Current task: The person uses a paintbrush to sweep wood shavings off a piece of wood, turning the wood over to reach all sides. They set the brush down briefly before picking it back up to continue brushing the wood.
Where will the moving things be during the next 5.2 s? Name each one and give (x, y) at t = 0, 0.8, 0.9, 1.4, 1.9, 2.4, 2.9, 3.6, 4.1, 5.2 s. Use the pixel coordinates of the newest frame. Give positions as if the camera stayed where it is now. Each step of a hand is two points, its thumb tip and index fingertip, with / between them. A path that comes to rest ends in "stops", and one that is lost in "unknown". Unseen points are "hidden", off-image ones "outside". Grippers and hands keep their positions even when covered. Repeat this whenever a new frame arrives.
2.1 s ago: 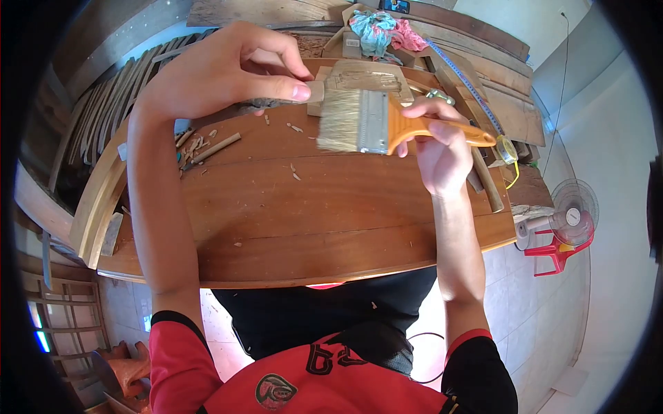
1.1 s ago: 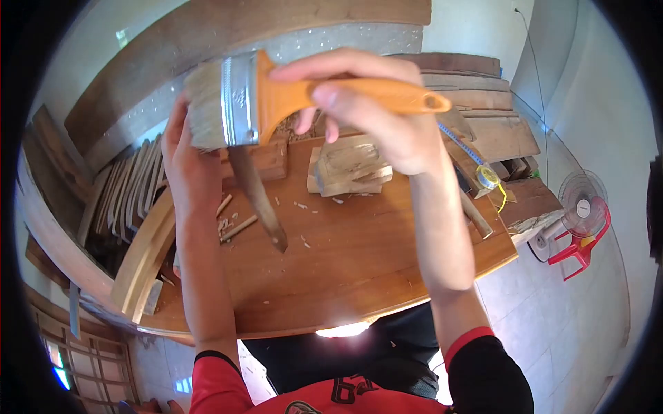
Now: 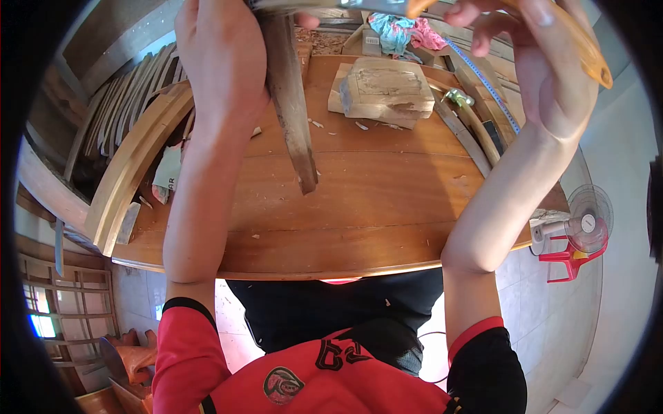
paintbrush with orange handle: (435, 3) (549, 17) (543, 19) (516, 46) outside (498, 9) outside (565, 12) (506, 22) (552, 8)
long dark piece of wood: (286, 88) (321, 86) (327, 82) (323, 78) (316, 75) (327, 76) (332, 81) (333, 77) (343, 79) (323, 57)
left hand: outside outside/(364, 4) outside/(368, 10) outside/(362, 31) outside/(345, 19) outside/(345, 20) outside/(351, 46) outside/(355, 41) (340, 8)/(371, 32) (331, 2)/outside

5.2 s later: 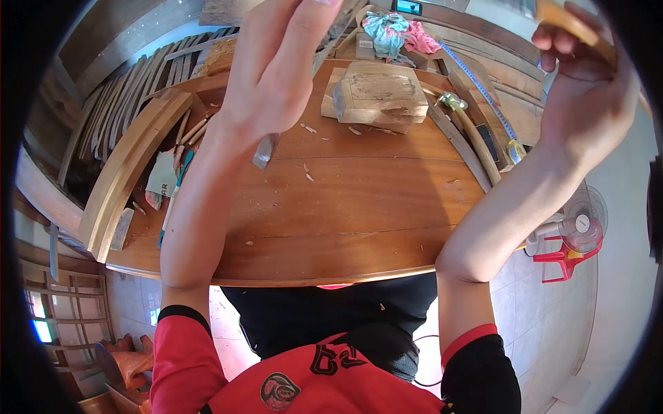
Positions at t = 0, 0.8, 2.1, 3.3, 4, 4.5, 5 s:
paintbrush with orange handle: (551, 14) (570, 5) outside (379, 139) (360, 8) (361, 82) outside
long dark piece of wood: (316, 64) (306, 62) (280, 78) (205, 81) (251, 91) (246, 72) (289, 93)
left hand: (326, 7)/outside (308, 9)/outside outside unknown

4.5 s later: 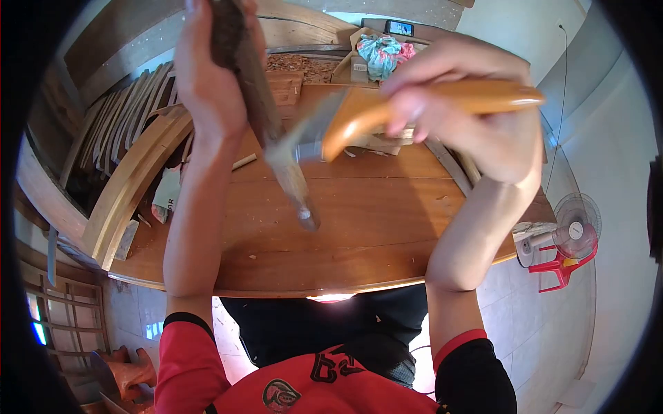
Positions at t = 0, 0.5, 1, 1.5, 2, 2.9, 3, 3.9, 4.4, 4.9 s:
paintbrush with orange handle: (354, 119) (472, 33) (345, 90) (335, 93) (305, 61) (451, 23) (427, 59) (356, 176) (351, 177) (354, 189)
long dark piece of wood: (259, 103) (295, 123) (281, 123) (257, 107) (269, 124) (296, 101) (316, 106) (254, 122) (264, 120) (274, 121)
left hand: (188, 6)/(247, 7) outside/(290, 7) (179, 14)/outside (177, 4)/outside outside (292, 8)/(307, 19) (324, 21)/(332, 34) (272, 127)/(246, 95) (289, 143)/(251, 105) (291, 141)/(250, 100)
right hand: (407, 93)/(393, 83) (490, 5)/(461, 2) (409, 82)/(403, 78) (378, 73)/(381, 76) (421, 26)/(418, 24) (505, 50)/(481, 28) (465, 89)/(458, 63) (376, 179)/(366, 168) (375, 179)/(363, 171) (371, 184)/(363, 182)

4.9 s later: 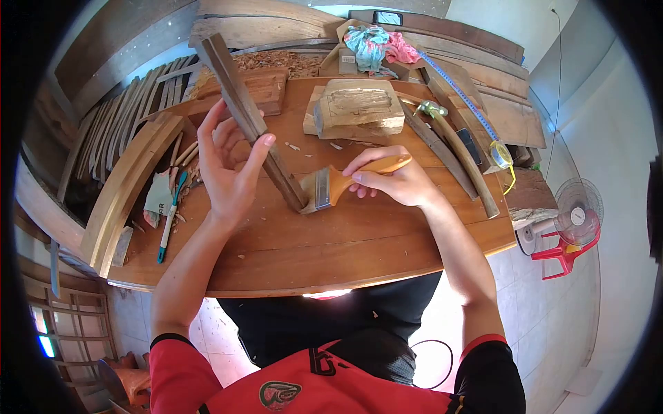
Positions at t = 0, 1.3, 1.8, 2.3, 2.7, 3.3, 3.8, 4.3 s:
paintbrush with orange handle: (339, 182) (364, 139) (405, 108) (354, 157) (425, 97) (363, 156) (379, 125) (403, 104)
long dark piece of wood: (250, 119) (282, 116) (305, 106) (315, 105) (329, 125) (335, 123) (323, 118) (322, 117)
left hand: (268, 138)/(225, 100) (290, 169)/(261, 112) (308, 177)/(282, 108) (298, 180)/(291, 116) (308, 186)/(310, 127) (309, 186)/(308, 126) (309, 181)/(305, 122) (306, 180)/(303, 122)
right hand: (356, 176)/(348, 175) (412, 152)/(377, 127) (457, 145)/(421, 106) (394, 151)/(372, 149) (470, 121)/(433, 98) (415, 137)/(381, 136) (429, 129)/(394, 118) (444, 129)/(416, 103)

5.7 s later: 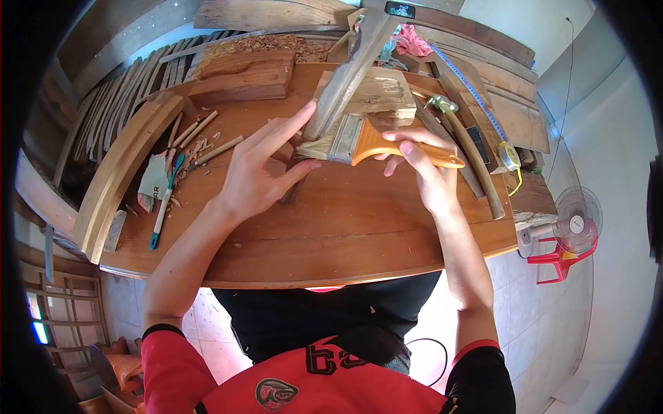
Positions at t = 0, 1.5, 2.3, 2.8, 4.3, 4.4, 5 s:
paintbrush with orange handle: (369, 143) (376, 135) (401, 115) (439, 89) (414, 108) (441, 88) (373, 132)
long dark piece of wood: (335, 101) (328, 95) (330, 111) (335, 109) (335, 109) (343, 112) (327, 94)
left hand: (310, 166)/(314, 101) (304, 164)/(309, 92) (308, 169)/(317, 97) (301, 172)/(321, 103) (307, 173)/(320, 106) (310, 176)/(326, 113) (304, 163)/(311, 101)
right hand: (401, 144)/(385, 136) (410, 138)/(393, 126) (434, 142)/(421, 116) (457, 128)/(447, 95) (449, 126)/(433, 104) (470, 124)/(457, 93) (405, 137)/(388, 124)

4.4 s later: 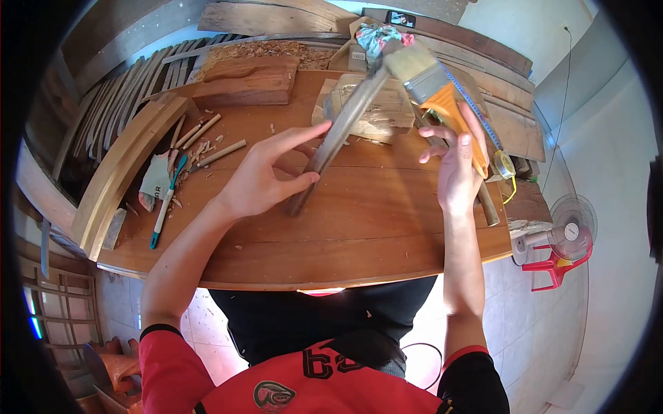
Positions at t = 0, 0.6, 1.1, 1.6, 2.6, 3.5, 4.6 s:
paintbrush with orange handle: (440, 99) (374, 140) (383, 140) (372, 143) (355, 180) (389, 138) (435, 123)
long dark piece of wood: (346, 120) (332, 102) (332, 102) (328, 98) (294, 103) (337, 107) (347, 113)
left hand: (312, 181)/(330, 120) (307, 168)/(316, 108) (308, 167)/(315, 106) (307, 164)/(311, 104) (290, 134)/(290, 100) (315, 167)/(322, 124) (320, 171)/(328, 130)
right hand: (466, 134)/(455, 104) (404, 146)/(388, 133) (418, 142)/(398, 130) (402, 151)/(386, 134) (375, 174)/(366, 170) (425, 161)/(403, 132) (479, 157)/(444, 115)

